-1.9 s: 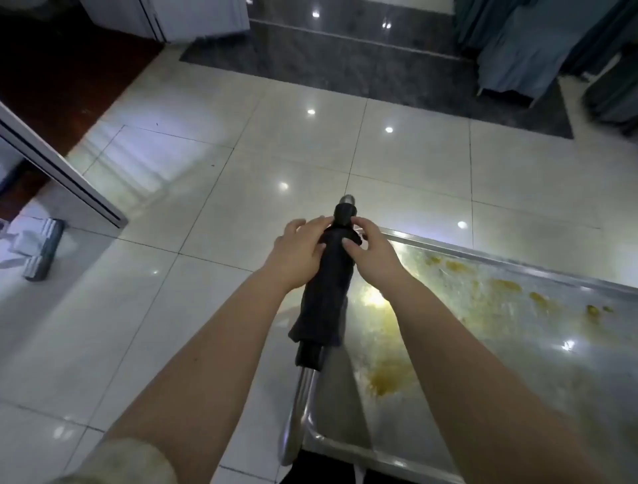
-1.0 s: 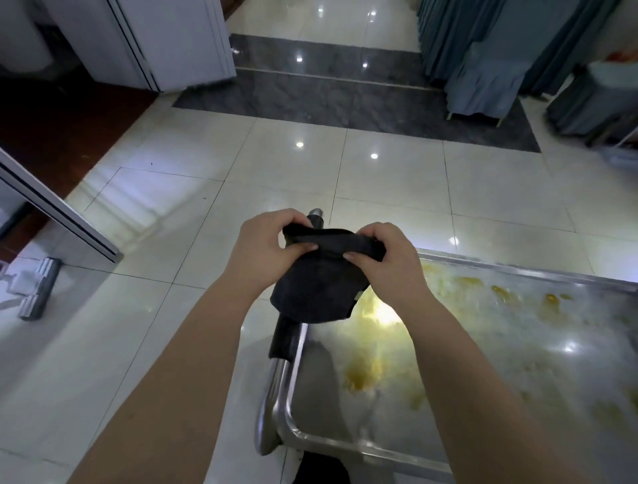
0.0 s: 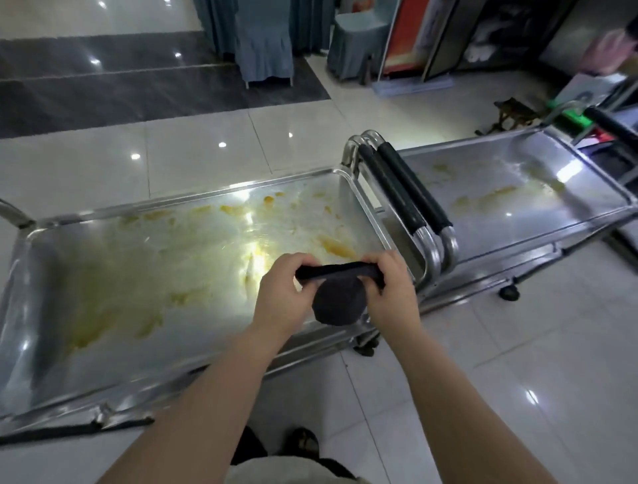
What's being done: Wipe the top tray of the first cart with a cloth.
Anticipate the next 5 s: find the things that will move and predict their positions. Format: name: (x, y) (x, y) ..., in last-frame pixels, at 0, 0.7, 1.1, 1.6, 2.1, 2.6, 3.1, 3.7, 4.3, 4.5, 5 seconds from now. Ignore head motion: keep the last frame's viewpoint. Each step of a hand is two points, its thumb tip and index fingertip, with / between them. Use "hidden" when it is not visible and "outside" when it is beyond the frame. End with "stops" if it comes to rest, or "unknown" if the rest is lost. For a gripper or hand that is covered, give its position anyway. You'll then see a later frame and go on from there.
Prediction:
dark cleaning cloth: (340, 289) (352, 260) (354, 260) (311, 267) (363, 228) (325, 227) (276, 234) (325, 204) (346, 186) (293, 193) (347, 185)
left hand: (319, 281)/(322, 270) (295, 249)/(292, 230) (273, 235)/(272, 222) (255, 237)/(252, 221) (248, 240)/(244, 223) (245, 241)/(244, 223) (241, 242)/(237, 225) (236, 223)/(230, 208) (233, 222)/(225, 209) stops
right hand: (367, 279)/(360, 263) (344, 261)/(345, 242) (330, 260)/(331, 242) (283, 275)/(280, 256) (342, 226)/(346, 208) (301, 229)/(301, 213) (246, 239)/(244, 221) (303, 199)/(309, 184) (328, 182)/(335, 170) (270, 193)/(274, 176) (327, 184)/(333, 172)

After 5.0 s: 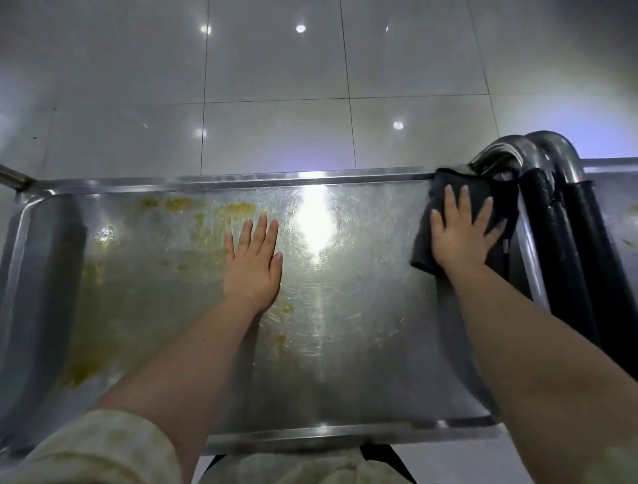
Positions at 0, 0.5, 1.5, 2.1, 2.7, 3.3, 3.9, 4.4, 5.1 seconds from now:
dark cleaning cloth: (467, 223) (339, 234) (360, 316) (382, 219) (423, 248) (460, 384) (443, 327) (432, 381) (198, 365)
left hand: (277, 250)/(271, 220) (276, 251)/(271, 220) (286, 255)/(278, 223) (296, 261)/(288, 225) (299, 261)/(289, 227) (297, 261)/(289, 226) (289, 265)/(285, 231) (164, 314)/(158, 286) (125, 313)/(124, 279)
right hand: (435, 211)/(450, 188) (303, 235)/(310, 204) (323, 325)/(326, 290) (349, 219)/(354, 191) (392, 240)/(399, 211) (425, 379)/(431, 345) (410, 322)/(419, 289) (398, 376)/(408, 337) (163, 365)/(174, 327)

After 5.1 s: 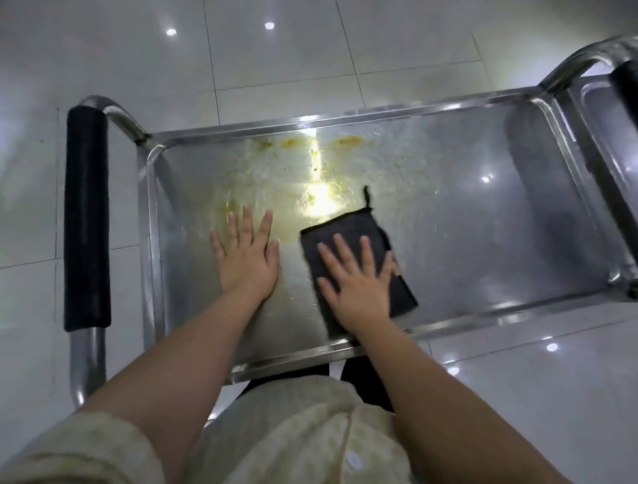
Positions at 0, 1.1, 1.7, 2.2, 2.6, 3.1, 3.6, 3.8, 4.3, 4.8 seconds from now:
dark cleaning cloth: (356, 271) (429, 223) (341, 186) (343, 160) (380, 144) (292, 144) (256, 156) (255, 154) (251, 190) (188, 171)
left hand: (272, 239)/(264, 210) (255, 204)/(251, 177) (254, 201)/(247, 173) (251, 196)/(244, 169) (253, 196)/(243, 169) (246, 195)/(234, 165) (280, 149)/(261, 121) (290, 148)/(265, 121) (284, 184)/(262, 156) (226, 163)/(198, 138)
right hand: (322, 278)/(324, 244) (401, 217)/(412, 190) (311, 190)/(311, 163) (312, 155)/(320, 129) (352, 144)/(358, 119) (259, 146)/(262, 118) (314, 150)/(315, 130) (316, 147)/(315, 130) (315, 159)/(316, 135) (315, 160)/(312, 137)

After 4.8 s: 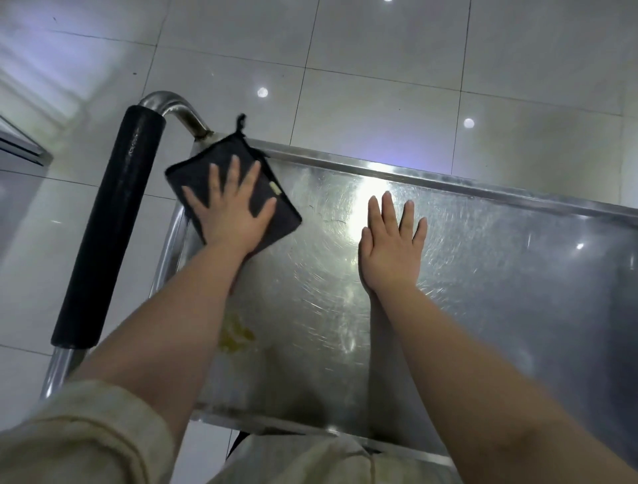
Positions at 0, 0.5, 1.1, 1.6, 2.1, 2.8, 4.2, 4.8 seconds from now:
dark cleaning cloth: (233, 198) (350, 244) (256, 266) (270, 294) (308, 326) (191, 336) (392, 393) (321, 384)
left hand: (274, 200)/(255, 163) (388, 264)/(389, 222) (296, 276)/(286, 235) (305, 315)/(304, 270) (343, 356)/(348, 308) (234, 350)/(227, 304) (435, 423)/(433, 371) (364, 386)/(341, 346)
right hand: (370, 227)/(377, 198) (403, 245)/(401, 215) (400, 304)/(411, 271) (404, 302)/(415, 270) (371, 365)/(384, 331) (369, 367)/(382, 331) (447, 400)/(454, 362) (503, 425)/(519, 387)

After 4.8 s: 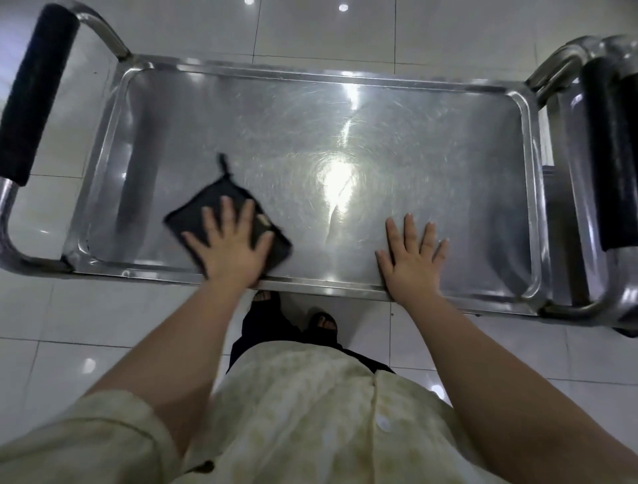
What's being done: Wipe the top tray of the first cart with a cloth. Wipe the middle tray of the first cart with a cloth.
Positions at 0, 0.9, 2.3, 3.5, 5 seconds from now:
dark cleaning cloth: (228, 231) (351, 263) (257, 436) (389, 285) (354, 245)
left hand: (267, 232)/(244, 201) (329, 269)/(317, 244) (214, 404)/(215, 401) (337, 257)/(339, 237) (324, 239)/(323, 220)
right hand: (382, 248)/(394, 219) (346, 232)/(352, 201) (290, 435)/(294, 429) (365, 268)/(379, 251) (331, 235)/(338, 218)

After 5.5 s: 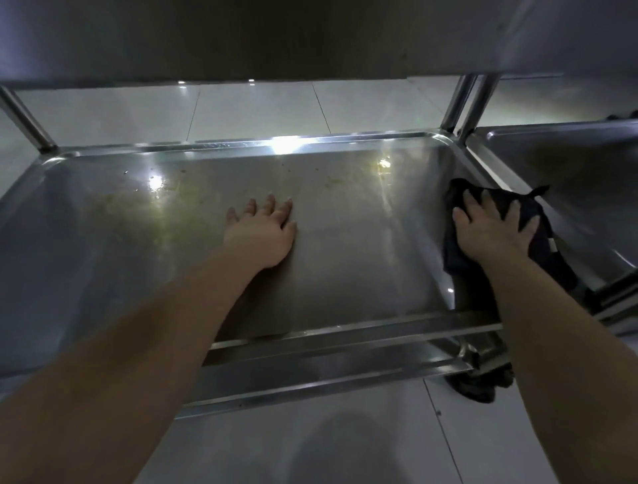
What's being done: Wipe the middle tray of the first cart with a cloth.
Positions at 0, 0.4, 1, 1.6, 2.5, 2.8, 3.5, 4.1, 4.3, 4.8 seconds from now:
dark cleaning cloth: (503, 239) (444, 215) (462, 188) (384, 177) (439, 170) (370, 189) (467, 250) (291, 273) (251, 264) (241, 224)
left hand: (293, 216)/(287, 193) (290, 206)/(288, 182) (282, 201)/(275, 179) (273, 200)/(265, 176) (276, 200)/(267, 177) (277, 199)/(267, 178) (267, 197)/(257, 166) (324, 257)/(296, 224) (286, 252)/(267, 218) (282, 218)/(272, 193)
right hand: (458, 210)/(468, 194) (404, 192)/(415, 176) (425, 172)/(431, 158) (347, 161)/(349, 145) (405, 152)/(411, 143) (330, 174)/(337, 157) (423, 221)/(431, 203) (347, 239)/(340, 224) (340, 243)/(336, 220) (326, 249)/(332, 219)

